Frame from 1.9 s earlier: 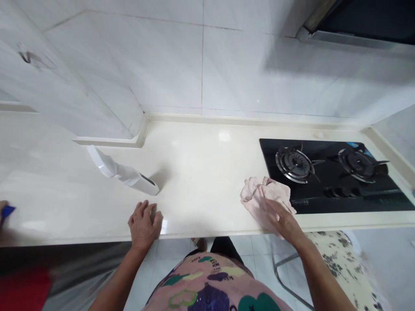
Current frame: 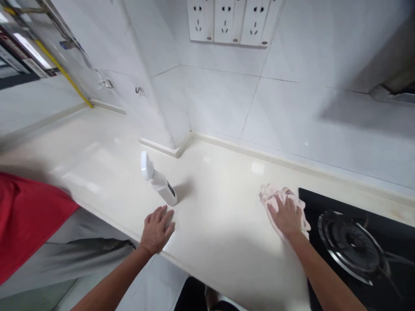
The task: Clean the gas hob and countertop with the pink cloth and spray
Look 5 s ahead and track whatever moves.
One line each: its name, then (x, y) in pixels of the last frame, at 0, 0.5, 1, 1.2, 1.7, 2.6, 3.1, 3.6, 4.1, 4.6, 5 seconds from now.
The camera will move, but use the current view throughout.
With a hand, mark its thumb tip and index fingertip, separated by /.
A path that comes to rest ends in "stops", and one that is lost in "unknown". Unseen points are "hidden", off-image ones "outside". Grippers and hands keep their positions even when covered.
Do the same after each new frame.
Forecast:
pink cloth: (284, 209) (216, 171) (223, 223) (233, 190) (194, 236) (284, 272) (266, 208) (207, 244) (242, 260) (250, 281) (157, 228)
left hand: (171, 222)/(171, 212) (168, 222)/(170, 211) (169, 223)/(169, 214) (169, 223)/(170, 214) (166, 222)/(169, 214) (168, 219)/(168, 210) (168, 219)/(169, 210) (171, 219)/(170, 208) (252, 285)/(250, 247) outside/(251, 277) (149, 250)/(155, 227)
right hand: (270, 205)/(277, 196) (203, 173)/(207, 166) (217, 237)/(210, 224) (222, 193)/(224, 184) (176, 257)/(174, 237) (267, 284)/(270, 263) (250, 206)/(260, 198) (224, 257)/(223, 239) (324, 296)/(336, 287) (328, 300)/(337, 288) (328, 301)/(337, 289)

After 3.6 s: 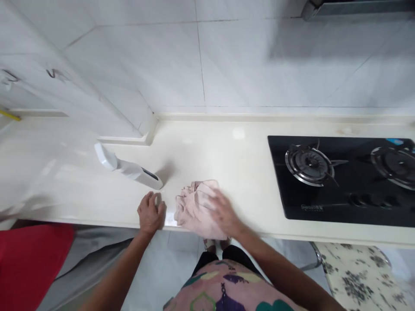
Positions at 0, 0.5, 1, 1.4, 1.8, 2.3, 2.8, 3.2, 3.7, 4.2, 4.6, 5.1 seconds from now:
pink cloth: (200, 208) (232, 209) (241, 220) (154, 215) (162, 215) (249, 223) (169, 219) (171, 220) (229, 217) (248, 199) (258, 180) (257, 177)
left hand: (162, 203)/(158, 194) (243, 222)/(237, 197) (244, 242)/(242, 217) (153, 234)/(151, 215) (163, 236)/(167, 209) (248, 238)/(260, 225) (163, 235)/(173, 218) (169, 237)/(180, 217) (232, 242)/(242, 217) (254, 212)/(259, 195) (268, 187)/(264, 172) (205, 194)/(201, 184)
right hand: (216, 212)/(212, 200) (294, 208)/(301, 198) (297, 209)/(302, 199) (297, 209)/(302, 199) (296, 209)/(302, 200) (297, 209)/(302, 200) (296, 209)/(303, 200) (295, 209)/(302, 199) (294, 205)/(299, 197) (293, 205)/(298, 197) (295, 207)/(297, 198) (245, 192)/(245, 177)

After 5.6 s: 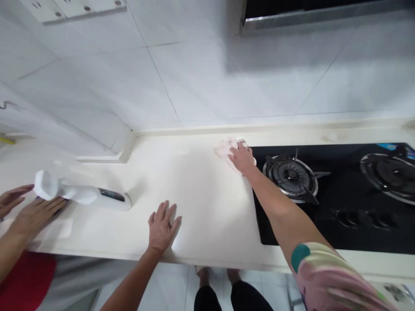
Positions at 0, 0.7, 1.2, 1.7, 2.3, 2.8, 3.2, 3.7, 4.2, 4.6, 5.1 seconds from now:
pink cloth: (233, 153) (268, 249) (301, 224) (249, 193) (253, 152) (246, 172) (299, 229) (287, 216) (317, 233) (291, 219) (366, 245)
right hand: (229, 156)/(231, 151) (274, 262)/(274, 254) (284, 222)/(291, 212) (238, 194)/(239, 187) (245, 145)/(253, 144) (238, 174)/(242, 167) (296, 225)/(298, 216) (267, 209)/(275, 202) (299, 229)/(301, 218) (272, 218)/(276, 207) (344, 233)/(344, 222)

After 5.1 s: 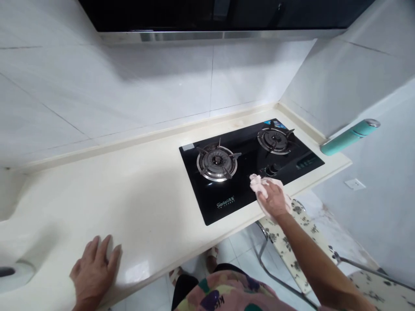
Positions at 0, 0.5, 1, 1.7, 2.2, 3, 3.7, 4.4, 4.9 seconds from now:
pink cloth: (270, 193) (251, 201) (262, 153) (234, 141) (233, 144) (247, 166) (249, 161) (214, 140) hidden
right hand: (258, 191)/(258, 184) (243, 196)/(245, 191) (260, 144)/(265, 145) (226, 139)/(228, 135) (227, 144)/(226, 141) (243, 165)/(243, 155) (246, 155)/(248, 153) (213, 144)/(208, 139) unknown

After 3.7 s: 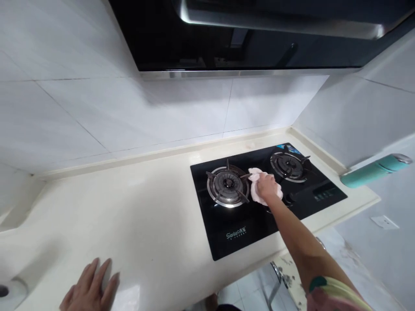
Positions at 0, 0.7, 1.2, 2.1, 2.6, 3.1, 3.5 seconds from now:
pink cloth: (263, 186) (226, 161) hidden hidden (259, 205) (252, 239) (304, 216)
right hand: (260, 180)/(262, 178) (225, 164)/(220, 159) unknown

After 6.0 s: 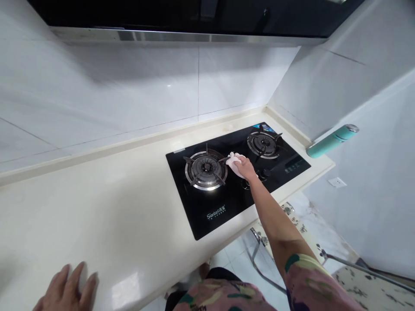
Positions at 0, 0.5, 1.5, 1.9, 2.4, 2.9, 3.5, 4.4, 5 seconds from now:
pink cloth: (239, 165) (234, 169) (239, 196) (199, 218) (227, 223) (238, 207) (237, 172) (255, 209) (257, 207)
left hand: (92, 285)/(79, 260) (90, 278)/(85, 262) (93, 279)/(87, 265) (92, 278)/(86, 266) (91, 279)/(86, 266) (91, 280)/(87, 265) (90, 279)/(85, 267) (91, 280)/(84, 260) (91, 280)/(84, 261)
right hand: (236, 161)/(236, 159) (227, 172)/(227, 166) (228, 200)/(233, 191) (191, 229)/(191, 219) (227, 208)/(226, 209) (231, 211)/(232, 200) (234, 162)/(233, 157) (252, 198)/(251, 193) (253, 195)/(255, 190)

